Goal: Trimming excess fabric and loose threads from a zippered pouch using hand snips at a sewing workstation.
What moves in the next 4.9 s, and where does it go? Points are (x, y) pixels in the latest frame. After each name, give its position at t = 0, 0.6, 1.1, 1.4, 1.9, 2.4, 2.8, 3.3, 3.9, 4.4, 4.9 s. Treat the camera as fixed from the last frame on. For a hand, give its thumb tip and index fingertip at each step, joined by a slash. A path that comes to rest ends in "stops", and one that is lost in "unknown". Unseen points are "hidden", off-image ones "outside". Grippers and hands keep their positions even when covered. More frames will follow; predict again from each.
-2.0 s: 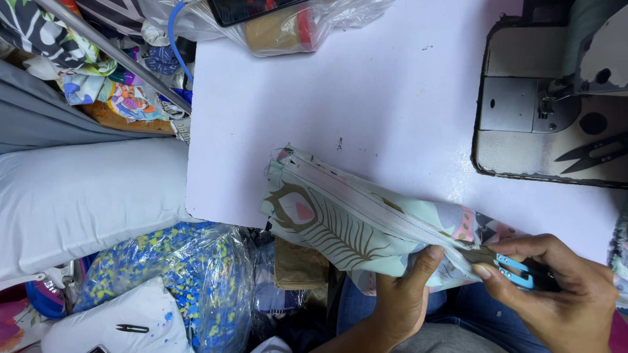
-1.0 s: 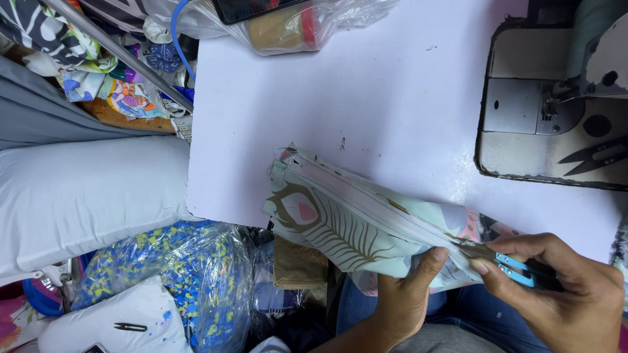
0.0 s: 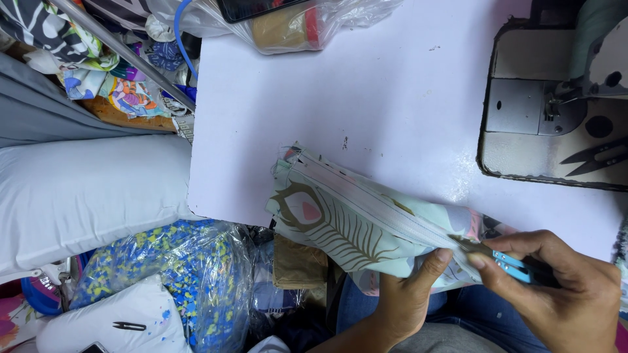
mint feather-print zippered pouch: (374, 223) (376, 215) (373, 219) (370, 225) (372, 227) (372, 227) (374, 229) (376, 231) (408, 237) (446, 246) (462, 244)
blue and black thread snips: (502, 261) (509, 257) (496, 250) (492, 256) (491, 260) (491, 260) (490, 262) (496, 267) (535, 282) (574, 301) (587, 300)
left hand: (445, 251)/(423, 210) (403, 229)/(384, 201) (426, 232)/(406, 210) (430, 241)/(404, 208) (429, 245)/(411, 215) (435, 247)/(414, 215) (441, 251)/(426, 226) (444, 255)/(435, 240) (484, 269)/(470, 237) (528, 290)/(515, 255) (501, 288)/(495, 241)
right hand: (475, 263)/(494, 242) (483, 262)/(501, 240) (467, 258)/(489, 232) (465, 266)/(486, 237) (464, 269)/(482, 242) (467, 263)/(483, 245) (462, 268)/(480, 245) (467, 271)/(487, 246) (505, 284)/(523, 261) (544, 299)/(562, 278) (554, 300)/(577, 278)

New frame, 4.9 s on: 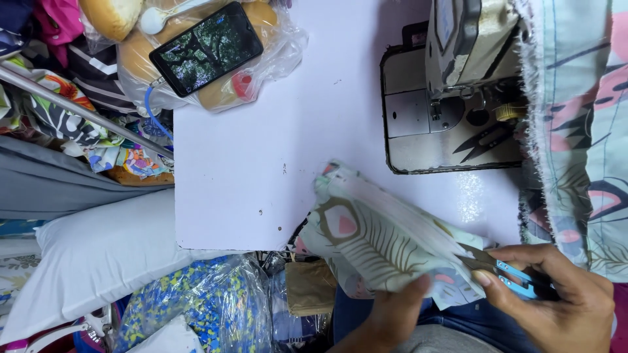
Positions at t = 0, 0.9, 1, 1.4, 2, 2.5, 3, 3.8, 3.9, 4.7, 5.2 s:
mint feather-print zippered pouch: (394, 238) (376, 239) (377, 241) (379, 243) (381, 243) (384, 246) (386, 248) (386, 251) (387, 251) (399, 246) (373, 238)
blue and black thread snips: (505, 272) (499, 267) (493, 264) (488, 263) (490, 265) (493, 268) (493, 268) (491, 269) (491, 268) (509, 266) (482, 269)
left hand: (427, 273)/(426, 231) (425, 250)/(401, 223) (428, 254)/(401, 224) (434, 256)/(412, 229) (437, 258)/(417, 233) (444, 263)/(417, 227) (448, 267)/(430, 236) (450, 271)/(432, 233) (450, 272)/(432, 235) (386, 277)/(400, 242) (378, 251)/(376, 227)
right hand: (479, 276)/(495, 253) (473, 271)/(495, 245) (467, 269)/(490, 243) (461, 270)/(483, 243) (462, 265)/(482, 245) (463, 269)/(485, 246) (465, 269)/(485, 248) (462, 268)/(482, 249) (459, 270)/(482, 250) (485, 263)/(504, 249) (462, 270)/(465, 253)

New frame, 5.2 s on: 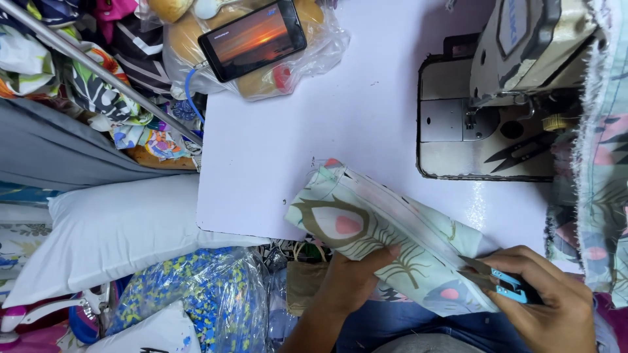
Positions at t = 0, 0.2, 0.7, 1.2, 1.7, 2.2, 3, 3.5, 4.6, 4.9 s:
mint feather-print zippered pouch: (392, 240) (403, 245) (401, 255) (401, 258) (395, 257) (393, 258) (392, 263) (393, 264) (397, 259) (400, 261)
blue and black thread snips: (500, 281) (501, 286) (505, 282) (496, 277) (488, 277) (490, 280) (482, 280) (483, 278) stops
left hand: (397, 254)/(396, 230) (399, 247)/(398, 212) (430, 261)/(407, 228) (442, 268)/(428, 247) (441, 266)/(427, 245) (441, 265)/(425, 240) (442, 272)/(435, 250) (446, 273)/(433, 249) (420, 255)/(400, 225) (426, 261)/(414, 238)
right hand: (481, 280)/(485, 264) (485, 289)/(481, 263) (479, 290)/(488, 260) (468, 284)/(488, 257) (461, 284)/(482, 259) (463, 285)/(482, 262) (456, 286)/(479, 260) (457, 287)/(499, 263) (461, 278)/(481, 251) (457, 280)/(478, 253)

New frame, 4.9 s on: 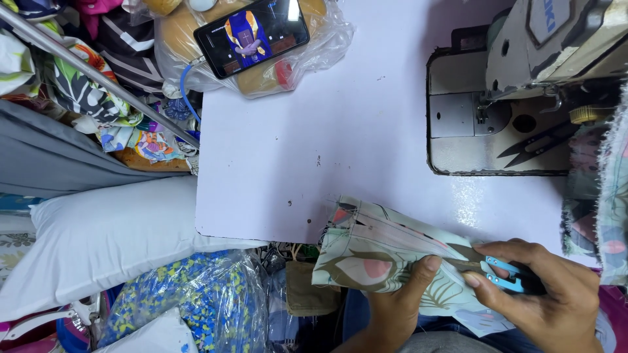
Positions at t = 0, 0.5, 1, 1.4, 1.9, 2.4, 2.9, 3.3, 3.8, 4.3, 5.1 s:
mint feather-print zippered pouch: (407, 259) (408, 259) (408, 257) (408, 257) (409, 260) (411, 261) (413, 265) (415, 266) (416, 267) (420, 270) (430, 252)
blue and black thread snips: (494, 271) (494, 273) (494, 273) (494, 274) (494, 275) (495, 274) (497, 276) (497, 276) (497, 274) (498, 275) (495, 285)
left hand: (435, 258)/(421, 235) (434, 258)/(418, 236) (434, 258)/(414, 230) (433, 257)/(413, 228) (436, 258)/(418, 234) (440, 259)/(422, 229) (443, 262)/(431, 241) (445, 263)/(434, 242) (446, 264)/(433, 242) (451, 267)/(441, 250) (437, 258)/(433, 227)
right hand: (466, 277)/(486, 248) (467, 279)/(487, 252) (467, 280)/(484, 253) (468, 281)/(485, 254) (466, 282)/(486, 254) (467, 280)/(486, 253) (467, 279)/(488, 253) (468, 279)/(489, 256) (469, 279)/(505, 259) (468, 278)/(505, 264) (469, 282)/(490, 261)

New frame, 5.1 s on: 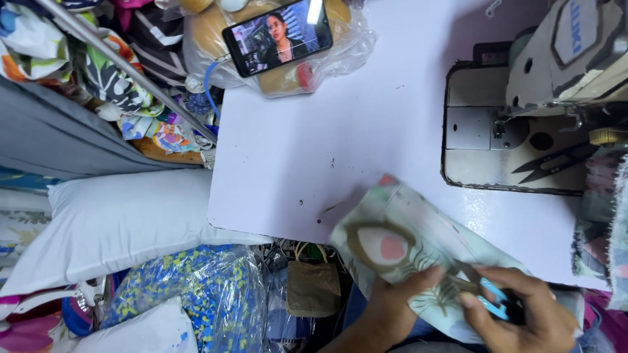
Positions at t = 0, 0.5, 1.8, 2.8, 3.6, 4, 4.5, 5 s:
mint feather-print zippered pouch: (427, 257) (433, 266) (429, 263) (423, 262) (423, 268) stops
blue and black thread snips: (489, 294) (494, 278) (479, 267) (479, 268) stops
left hand: (433, 263)/(432, 233) (414, 235)/(413, 235) (433, 249)/(429, 245) (433, 252)/(430, 251) (432, 257)/(427, 250) (435, 262)/(417, 244) (440, 256)/(440, 250) (442, 260)/(440, 253)
right hand: (463, 290)/(486, 270) (469, 275)/(490, 256) (452, 268)/(478, 246) (453, 270)/(473, 250) (452, 272)/(472, 254) stops

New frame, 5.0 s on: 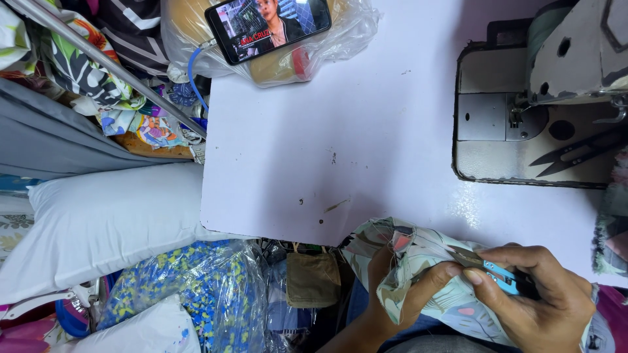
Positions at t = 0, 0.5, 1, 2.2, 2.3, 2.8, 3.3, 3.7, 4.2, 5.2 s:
mint feather-print zippered pouch: (437, 275) (438, 277) (448, 273) (440, 277) (443, 277) (442, 274) (437, 262) (436, 263) (438, 264) (441, 264)
blue and black thread snips: (493, 273) (497, 277) (545, 250) (504, 281) (508, 278) (509, 276) (507, 278) (502, 277) (498, 276) (502, 279)
left hand: (457, 264)/(453, 255) (466, 270)/(466, 263) (447, 255)/(436, 255) (466, 274)/(473, 261) (460, 280)/(475, 269) (471, 273)/(473, 265) (451, 254)/(434, 246) (459, 266)/(447, 256) (456, 266)/(450, 256) (462, 263)/(455, 252)
right hand: (465, 273)/(487, 254) (469, 274)/(488, 256) (560, 260)/(539, 232) (475, 277)/(495, 261) (484, 274)/(501, 258) (485, 274)/(502, 253) (476, 282)/(504, 255) (474, 276)/(495, 256) (475, 272)/(491, 253) (480, 277)/(495, 260)

